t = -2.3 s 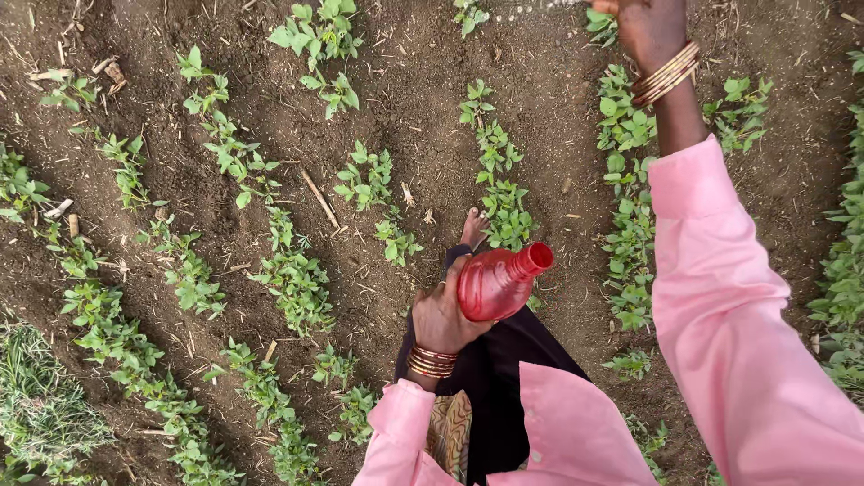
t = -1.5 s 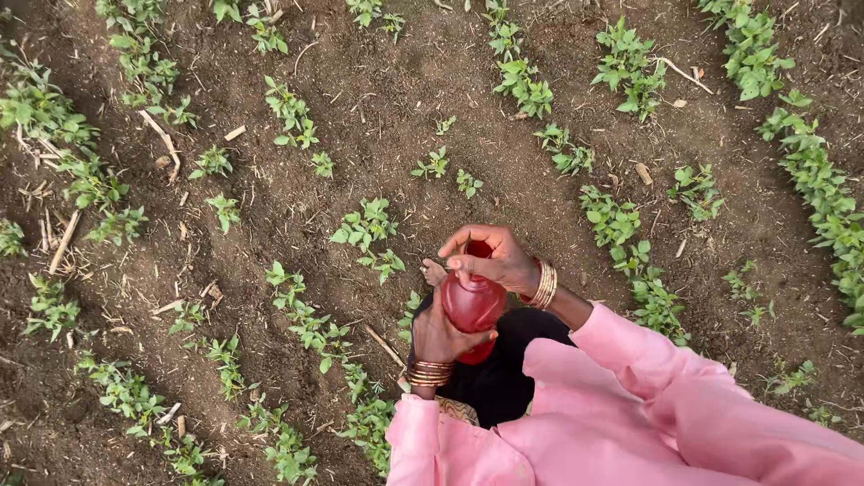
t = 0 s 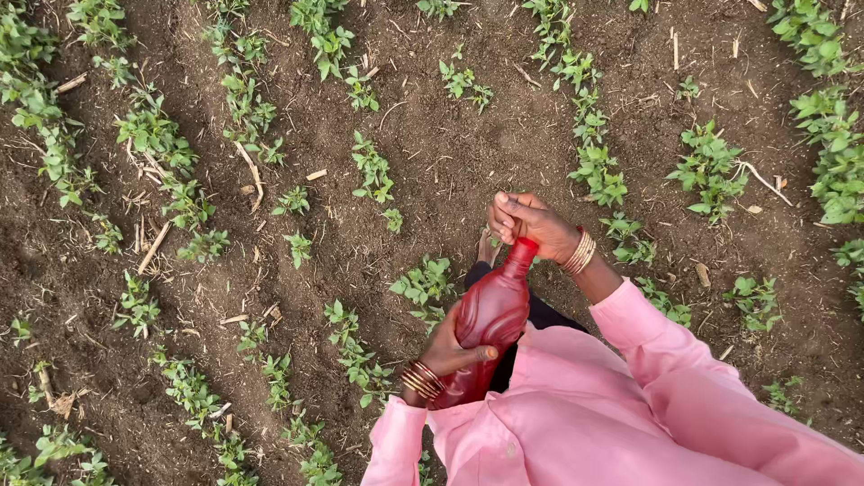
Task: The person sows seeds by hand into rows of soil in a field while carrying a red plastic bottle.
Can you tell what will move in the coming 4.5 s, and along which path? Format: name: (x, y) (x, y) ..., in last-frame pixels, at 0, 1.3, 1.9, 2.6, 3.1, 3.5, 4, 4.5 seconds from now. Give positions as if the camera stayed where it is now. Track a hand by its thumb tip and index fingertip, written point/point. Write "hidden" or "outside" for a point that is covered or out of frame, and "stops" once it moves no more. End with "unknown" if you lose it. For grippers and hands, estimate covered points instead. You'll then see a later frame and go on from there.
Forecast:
red plastic bottle: (486, 324) (449, 132) (412, 82) outside outside outside outside outside
left hand: (494, 355)/(473, 295) (457, 161)/(434, 106) (422, 105)/(391, 68) outside outside outside outside outside
right hand: (502, 195)/(512, 222) (503, 25)/(509, 47) outside outside outside outside outside outside

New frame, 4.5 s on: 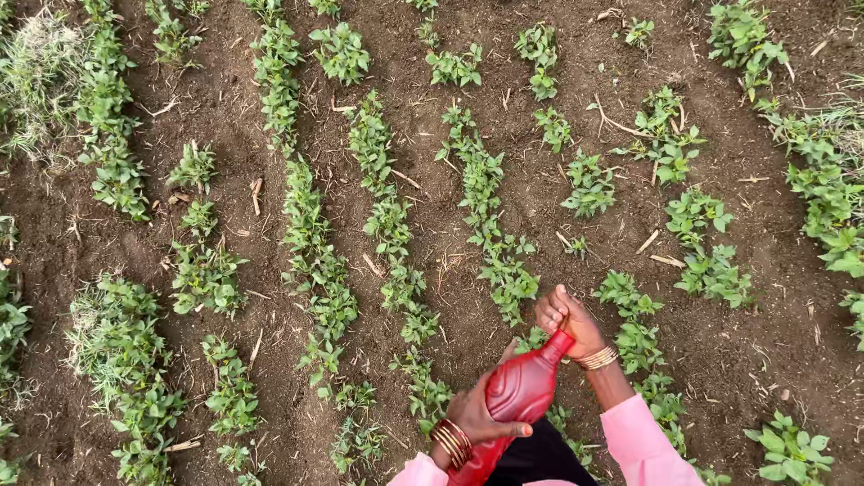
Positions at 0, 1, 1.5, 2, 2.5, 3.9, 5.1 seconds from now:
red plastic bottle: (512, 404) (521, 295) (509, 225) (487, 181) (538, 105) outside outside
left hand: (526, 433)/(495, 371) (542, 324)/(513, 267) (514, 261)/(501, 194) (496, 208)/(469, 158) (556, 118)/(516, 94) outside outside
right hand: (561, 286)/(564, 312) (597, 214)/(599, 238) (548, 170)/(546, 183) (573, 107)/(565, 113) (545, 84)/(542, 91) outside outside

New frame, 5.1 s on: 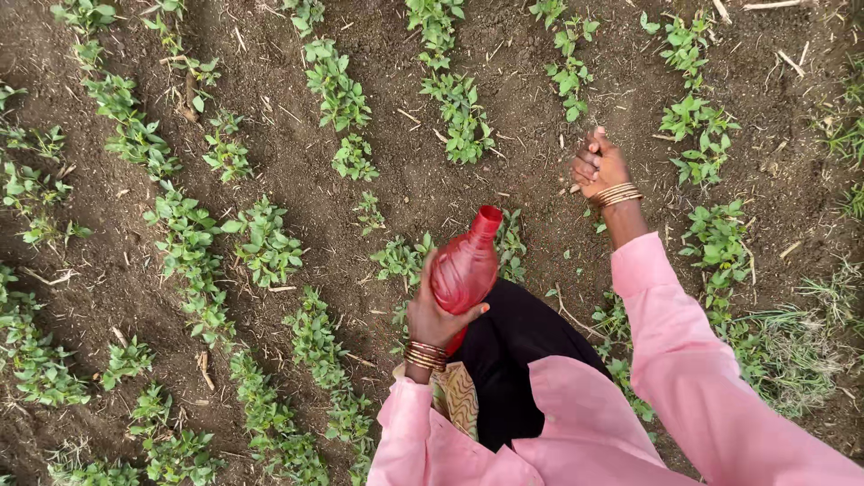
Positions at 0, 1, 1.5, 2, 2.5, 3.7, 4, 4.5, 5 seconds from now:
red plastic bottle: (462, 279) (316, 156) (343, 126) (403, 84) outside outside outside outside outside
left hand: (490, 311)/(428, 248) (353, 191)/(280, 122) (364, 166)/(316, 87) (417, 121)/(386, 39) (508, 23)/outside outside outside outside outside
right hand: (606, 124)/(598, 146) outside outside outside outside outside outside outside outside

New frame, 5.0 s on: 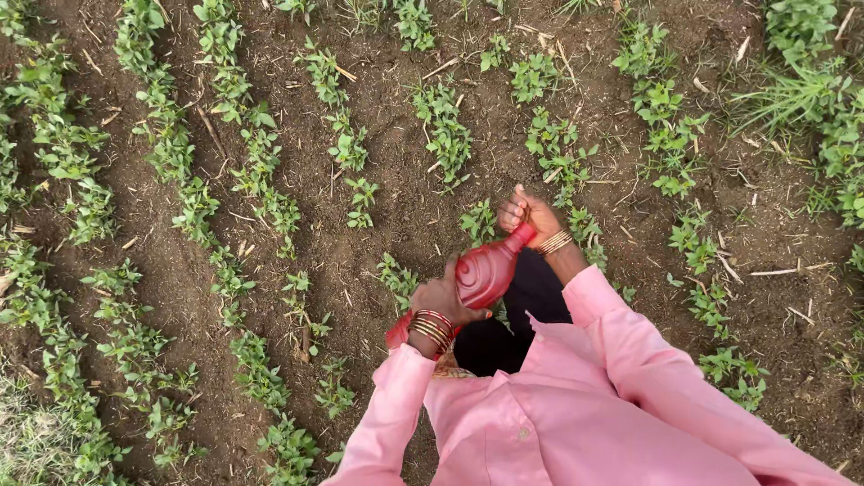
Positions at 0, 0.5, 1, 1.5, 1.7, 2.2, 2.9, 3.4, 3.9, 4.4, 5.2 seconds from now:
red plastic bottle: (474, 283) (471, 211) (441, 186) (419, 225) (427, 226) (437, 209) (446, 202) (453, 199) (458, 203) (421, 189) (372, 138)
left hand: (488, 317)/(453, 249) (494, 239)/(440, 192) (473, 200)/(408, 177) (443, 220)/(400, 228) (448, 221)/(411, 227) (455, 206)/(424, 207) (461, 202)/(428, 198) (468, 202)/(434, 192) (471, 221)/(440, 190) (433, 200)/(402, 171) (384, 147)/(358, 120)
right hand: (520, 186)/(526, 208) (482, 99)/(495, 116) (537, 97)/(548, 112) (514, 154)/(509, 166) (502, 144)/(496, 148) (489, 133)/(486, 136) (488, 140)/(485, 137) (469, 144)/(465, 140) (430, 138)/(441, 155) (394, 100)/(407, 122) (393, 46)/(398, 63)

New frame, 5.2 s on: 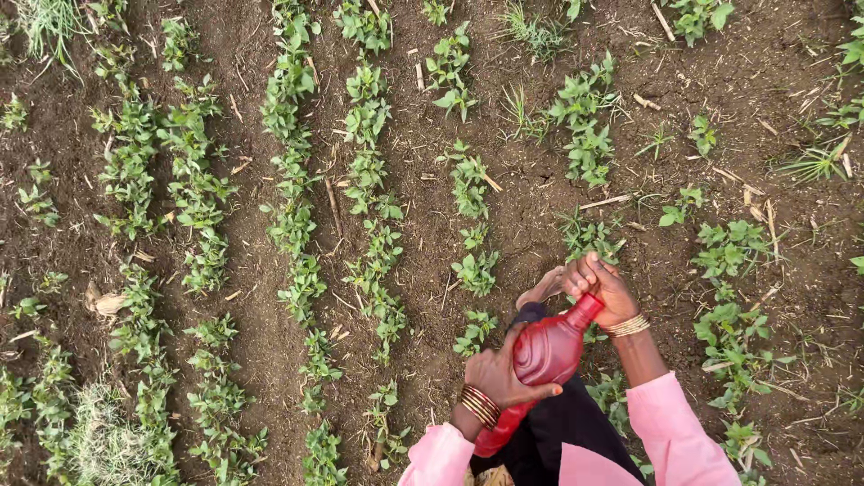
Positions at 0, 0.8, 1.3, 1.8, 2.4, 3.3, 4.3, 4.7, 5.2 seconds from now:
red plastic bottle: (537, 363) (616, 215) (623, 229) (612, 293) (742, 195) outside outside outside outside
left hand: (557, 394)/(518, 320) (634, 256)/(594, 171) (638, 268)/(601, 179) (630, 329)/(595, 243) (761, 235)/(725, 148) outside outside outside outside
right hand: (592, 256)/(593, 278) (676, 125)/(661, 153) (739, 128)/(711, 133) (714, 184)/(708, 215) outside/(860, 120) outside outside outside outside

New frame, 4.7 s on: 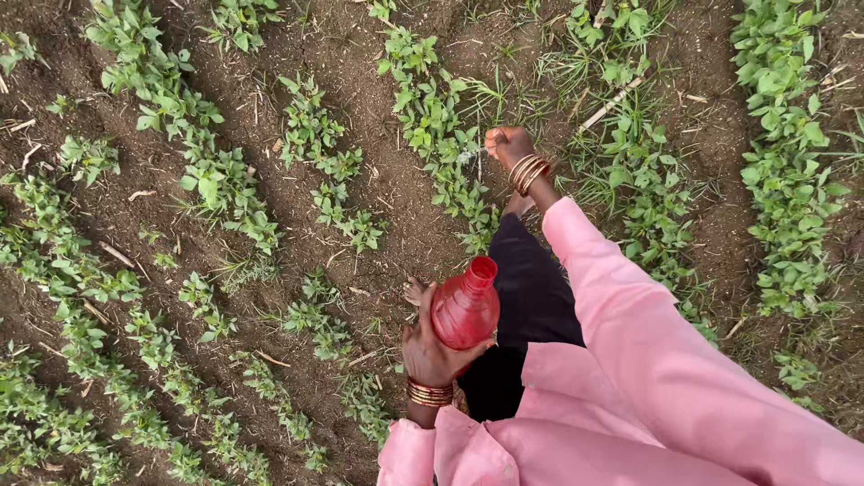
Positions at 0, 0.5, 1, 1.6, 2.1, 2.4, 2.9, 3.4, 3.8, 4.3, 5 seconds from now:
red plastic bottle: (466, 309) (520, 235) (565, 212) (647, 197) (730, 236) (773, 265) outside outside outside outside outside
left hand: (493, 343)/(429, 284) (543, 275)/(486, 198) (551, 264)/(530, 157) (535, 85)/(568, 142) (801, 147)/(773, 179) outside/(841, 207) outside outside outside outside outside
right hand: (489, 130)/(482, 134) (560, 95)/(520, 108) (644, 154)/(605, 187) outside/(840, 279) outside outside outside outside outside outside outside

